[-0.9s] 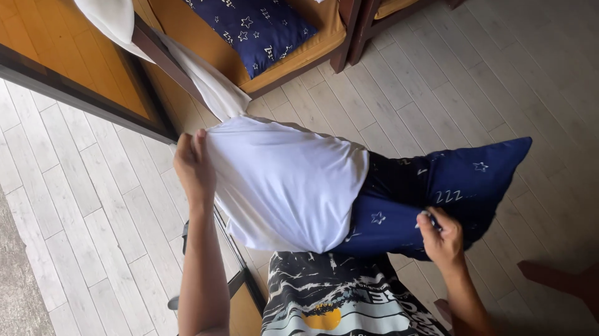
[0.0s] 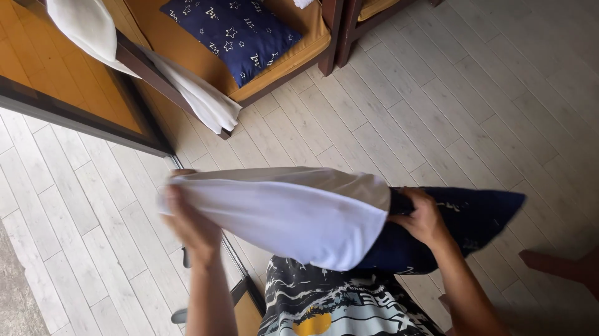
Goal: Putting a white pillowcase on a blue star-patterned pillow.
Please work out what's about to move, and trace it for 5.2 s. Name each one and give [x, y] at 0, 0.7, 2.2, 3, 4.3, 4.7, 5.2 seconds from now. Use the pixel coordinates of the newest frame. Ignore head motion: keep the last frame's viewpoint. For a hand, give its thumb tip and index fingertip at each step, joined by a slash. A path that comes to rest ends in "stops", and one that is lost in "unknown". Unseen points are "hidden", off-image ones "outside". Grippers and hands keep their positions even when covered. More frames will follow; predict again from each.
white pillowcase: [290, 213] [325, 214] [307, 211] [332, 215] [299, 159] [317, 179] [346, 216]
blue star-patterned pillow: [431, 229] [412, 237] [408, 200] [420, 241] [417, 182] [413, 211] [415, 208]
left hand: [172, 184]/[192, 166] [330, 245]/[313, 238] [261, 184]/[257, 188] [344, 253]/[341, 239] [184, 156]/[188, 157] [256, 150]/[255, 141] [336, 173]/[343, 163]
right hand: [385, 218]/[397, 195] [373, 157]/[366, 160] [367, 217]/[366, 194] [361, 156]/[354, 161] [417, 168]/[432, 171] [390, 223]/[400, 226] [387, 213]/[406, 171]

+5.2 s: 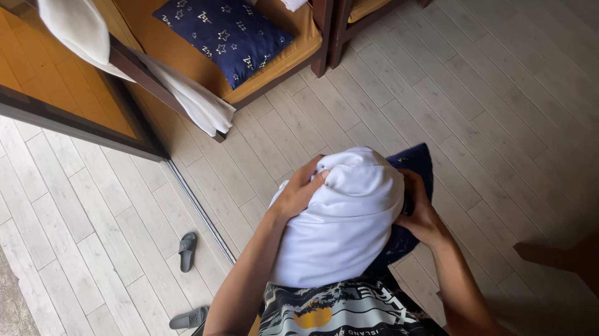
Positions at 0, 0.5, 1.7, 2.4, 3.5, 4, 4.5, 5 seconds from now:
white pillowcase: [339, 215] [344, 181] [481, 99] [505, 56] outside outside outside outside
blue star-patterned pillow: [407, 205] [425, 227] [559, 188] outside outside outside outside outside
left hand: [327, 172]/[335, 163] [289, 150]/[285, 146] outside [491, 20]/[475, 42] outside outside outside outside
right hand: [380, 210]/[398, 170] [396, 207]/[416, 183] [504, 167]/[533, 157] [551, 76]/[580, 59] outside outside outside outside

